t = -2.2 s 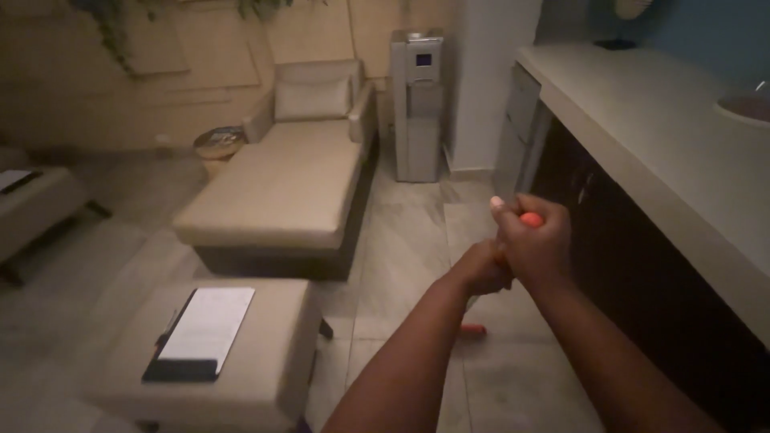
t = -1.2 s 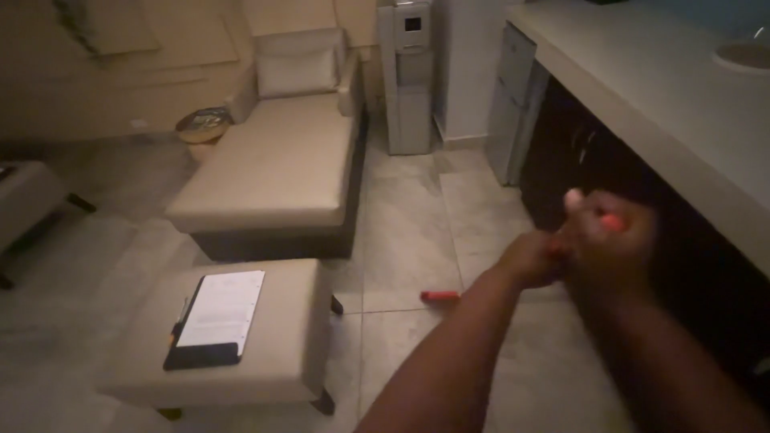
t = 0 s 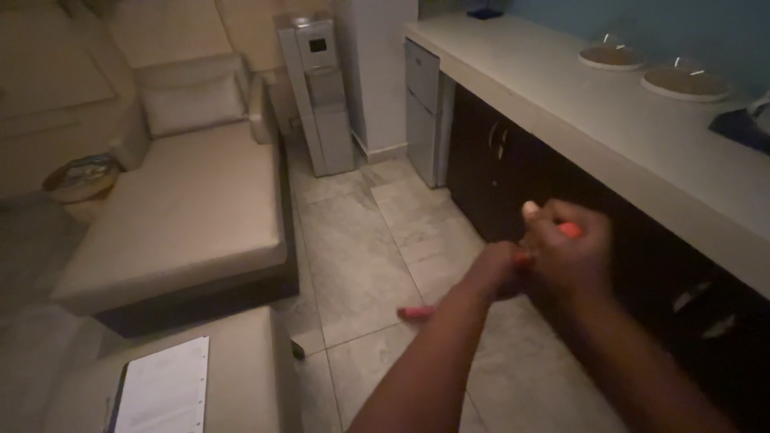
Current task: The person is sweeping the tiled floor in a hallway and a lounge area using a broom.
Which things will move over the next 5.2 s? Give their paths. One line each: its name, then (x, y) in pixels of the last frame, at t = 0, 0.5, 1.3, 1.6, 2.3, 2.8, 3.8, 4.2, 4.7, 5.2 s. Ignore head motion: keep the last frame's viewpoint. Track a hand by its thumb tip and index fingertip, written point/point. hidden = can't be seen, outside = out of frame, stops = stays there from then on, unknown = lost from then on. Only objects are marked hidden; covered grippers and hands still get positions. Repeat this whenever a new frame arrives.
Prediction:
broom with red grip and metal pole: (515, 262) (605, 272) (683, 346) (695, 332) (736, 352) (640, 320) outside (766, 360) outside outside
left hand: (532, 268)/(523, 270) (635, 277)/(614, 278) (702, 342)/(709, 332) (691, 300)/(712, 308) outside/(760, 359) (658, 321)/(640, 315) outside outside/(743, 353) outside (655, 429)/(631, 400)
right hand: (529, 209)/(537, 240) (673, 178)/(676, 217) (744, 242)/(760, 284) outside outside (689, 276)/(704, 316) outside outside outside outside

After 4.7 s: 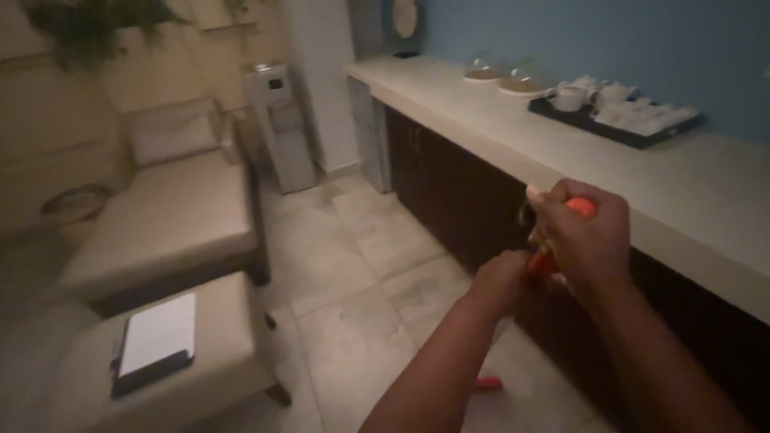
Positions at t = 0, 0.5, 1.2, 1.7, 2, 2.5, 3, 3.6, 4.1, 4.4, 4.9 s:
broom with red grip and metal pole: (531, 275) (454, 311) (489, 304) (380, 288) (377, 285) (410, 268) (400, 273) (432, 235) (384, 232) (354, 206) (331, 178)
left hand: (561, 288)/(543, 279) (475, 314)/(465, 301) (518, 287)/(510, 298) (417, 289)/(402, 296) (427, 283)/(421, 289) (451, 270)/(444, 269) (421, 280)/(420, 279) (461, 243)/(467, 239) (406, 234)/(405, 234) (388, 219)/(386, 215) (367, 189)/(372, 186)
right hand: (532, 192)/(543, 223) (455, 277)/(466, 299) (480, 197)/(500, 231) (367, 239)/(377, 268) (351, 204)/(367, 237) (400, 190)/(412, 217) (386, 226)/(401, 250) (414, 145)/(428, 172) (369, 193)/(380, 215) (332, 153)/(339, 176) (306, 110)/(315, 129)

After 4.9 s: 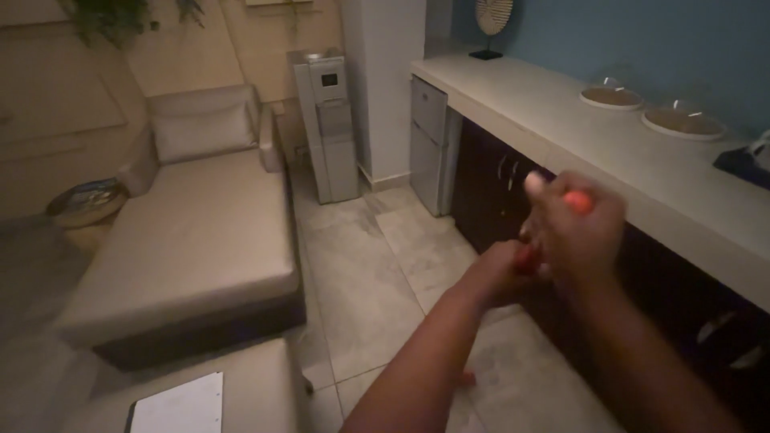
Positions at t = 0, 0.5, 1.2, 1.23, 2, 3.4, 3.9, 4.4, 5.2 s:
broom with red grip and metal pole: (521, 266) (480, 264) (426, 205) (419, 204) (470, 151) (441, 158) (440, 151) (425, 128) (423, 114)
left hand: (554, 278)/(551, 268) (494, 263)/(492, 270) (443, 214)/(440, 212) (439, 211)/(434, 212) (508, 152)/(506, 158) (458, 168)/(453, 168) (460, 159)/(456, 165) (443, 143)/(440, 145) (445, 123)/(442, 132)
right hand: (532, 180)/(545, 212) (482, 215)/(492, 237) (424, 153)/(433, 172) (419, 156)/(429, 175) (465, 61)/(472, 77) (444, 113)/(452, 127) (440, 93)/(447, 106) (424, 78)/(429, 92) (418, 57)/(422, 70)

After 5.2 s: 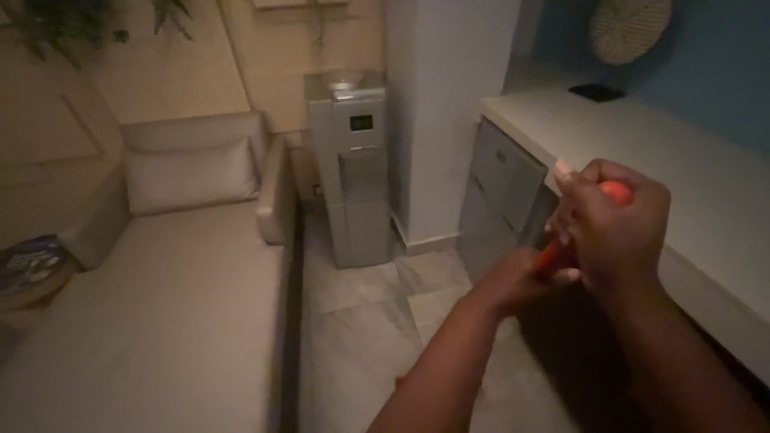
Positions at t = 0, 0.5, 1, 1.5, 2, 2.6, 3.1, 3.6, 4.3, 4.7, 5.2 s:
broom with red grip and metal pole: (539, 269) (496, 260) (529, 302) (511, 369) (656, 404) outside outside outside outside outside outside
left hand: (577, 276)/(560, 277) (515, 260)/(508, 262) (560, 301)/(545, 293) (517, 352)/(509, 336) (659, 391)/(639, 366) outside/(522, 432) outside outside outside outside outside
right hand: (564, 170)/(571, 205) (506, 208)/(524, 235) (552, 201)/(567, 242) (524, 324)/(540, 356) (711, 351)/(727, 349) outside outside outside unknown

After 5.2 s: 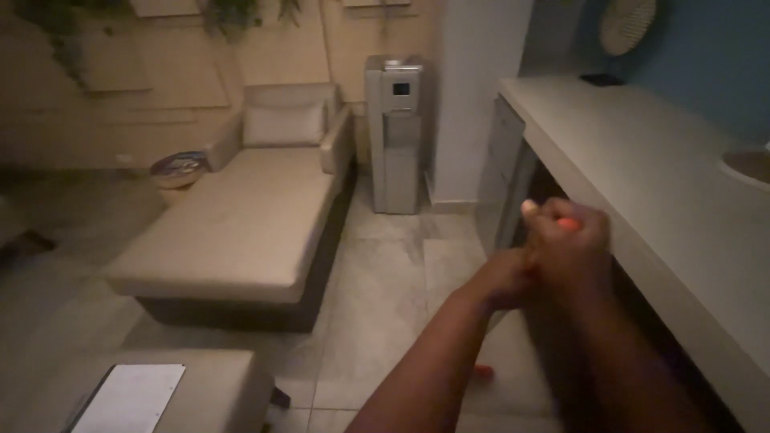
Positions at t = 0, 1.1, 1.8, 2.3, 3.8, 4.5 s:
broom with red grip and metal pole: (527, 272) (741, 338) outside outside outside outside
left hand: (549, 281)/(550, 268) (755, 352)/(745, 349) outside outside outside outside
right hand: (528, 203)/(542, 234) outside outside outside outside outside

